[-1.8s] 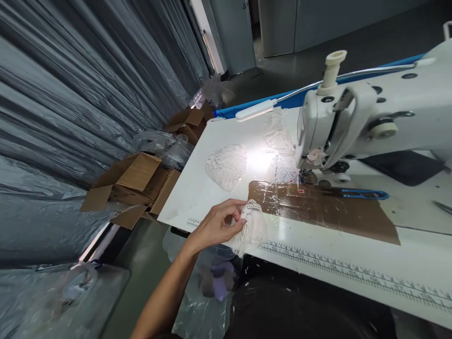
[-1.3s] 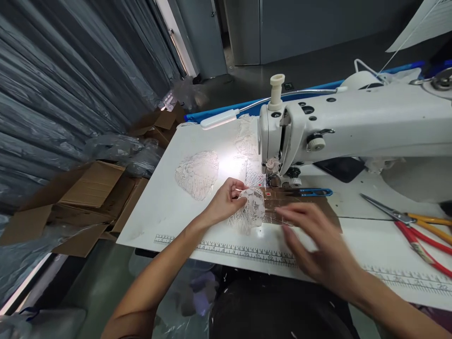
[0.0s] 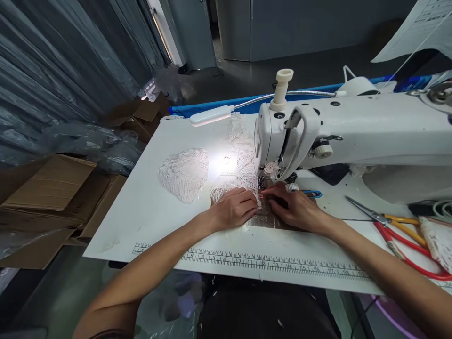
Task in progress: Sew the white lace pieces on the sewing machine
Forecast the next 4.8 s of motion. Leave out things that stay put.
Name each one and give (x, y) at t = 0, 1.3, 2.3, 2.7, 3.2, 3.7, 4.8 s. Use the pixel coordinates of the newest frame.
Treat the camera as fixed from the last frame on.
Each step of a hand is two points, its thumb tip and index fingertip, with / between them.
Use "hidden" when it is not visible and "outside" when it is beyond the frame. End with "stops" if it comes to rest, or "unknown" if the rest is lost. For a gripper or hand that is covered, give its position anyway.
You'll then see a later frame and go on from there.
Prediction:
white lace piece: (239, 193) (242, 199) (240, 195) (238, 194) (240, 193) (247, 196) (247, 198)
left hand: (260, 212)/(260, 214) (254, 209)/(256, 212) (260, 215)/(256, 216) (260, 216)/(256, 216) (259, 214)/(257, 213) (258, 211)/(253, 203) (255, 212)/(256, 198)
right hand: (272, 203)/(262, 195) (271, 221)/(259, 212) (271, 207)/(260, 198) (276, 211)/(262, 201) (280, 211)/(262, 202) (275, 218)/(259, 210) (273, 218)/(259, 210)

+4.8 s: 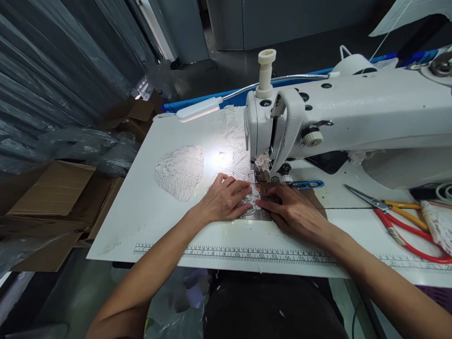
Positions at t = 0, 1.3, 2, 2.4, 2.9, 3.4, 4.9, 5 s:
white lace piece: (244, 193) (245, 188) (244, 185) (244, 185) (243, 180) stops
left hand: (252, 206)/(253, 193) (252, 194)/(252, 182) (252, 194)/(254, 183) (252, 194)/(255, 181) (252, 193)/(255, 185) (252, 190)/(256, 185) (251, 191)/(253, 191) (252, 191)/(252, 192)
right hand: (271, 211)/(256, 205) (270, 206)/(253, 199) (269, 204)/(253, 197) (270, 205)/(253, 197) (270, 206)/(253, 195) (268, 202)/(254, 191) stops

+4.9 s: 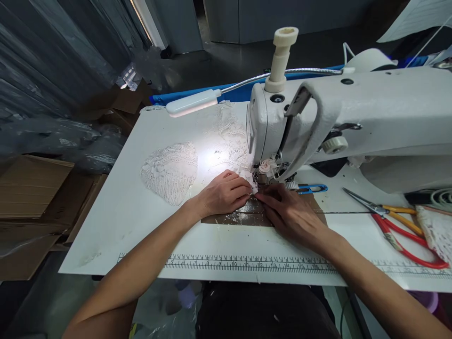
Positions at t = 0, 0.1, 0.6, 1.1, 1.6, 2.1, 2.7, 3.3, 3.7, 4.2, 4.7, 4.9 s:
white lace piece: (242, 179) (242, 179) (243, 178) (243, 177) (243, 176) (240, 170) (238, 170) (239, 167) (241, 177) stops
blue thread snips: (310, 188) (310, 188) (310, 188) (310, 188) (310, 191) (290, 195) (265, 184) (279, 185) (290, 186) (308, 188) stops
left hand: (249, 195)/(251, 195) (250, 195)/(250, 195) (251, 196)/(252, 196) (251, 197)/(250, 198) (250, 196)/(252, 198) (252, 186)/(248, 178) (250, 184)/(249, 171) (250, 183)/(248, 167) (249, 194)/(242, 191) (250, 194)/(251, 194) (249, 195)/(251, 196) (250, 199)/(251, 197)
right hand: (268, 208)/(254, 197) (269, 208)/(255, 197) (273, 198)/(257, 189) (271, 202)/(255, 194) (295, 193)/(282, 183) (286, 202)/(287, 200) (261, 187)/(265, 186) (256, 181)/(260, 186) (285, 190)/(287, 190) (269, 194)/(258, 183) (268, 197)/(255, 189) (267, 197)/(255, 190)

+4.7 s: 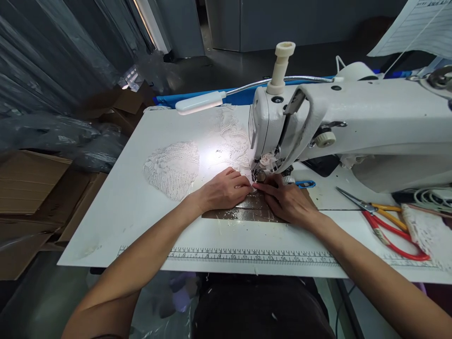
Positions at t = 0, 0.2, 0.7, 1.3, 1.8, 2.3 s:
white lace piece: (242, 174) (241, 174) (240, 172) (240, 168) (239, 167) (238, 164)
left hand: (248, 191)/(251, 193) (249, 195)/(250, 194) (249, 200)/(249, 195) (248, 199)/(250, 191) (250, 199)/(250, 184) (251, 196)/(249, 183)
right hand: (266, 194)/(254, 186) (265, 194)/(254, 187) (266, 196)/(253, 186) (264, 196)/(253, 186) (268, 199)/(255, 184) (279, 180)/(273, 179)

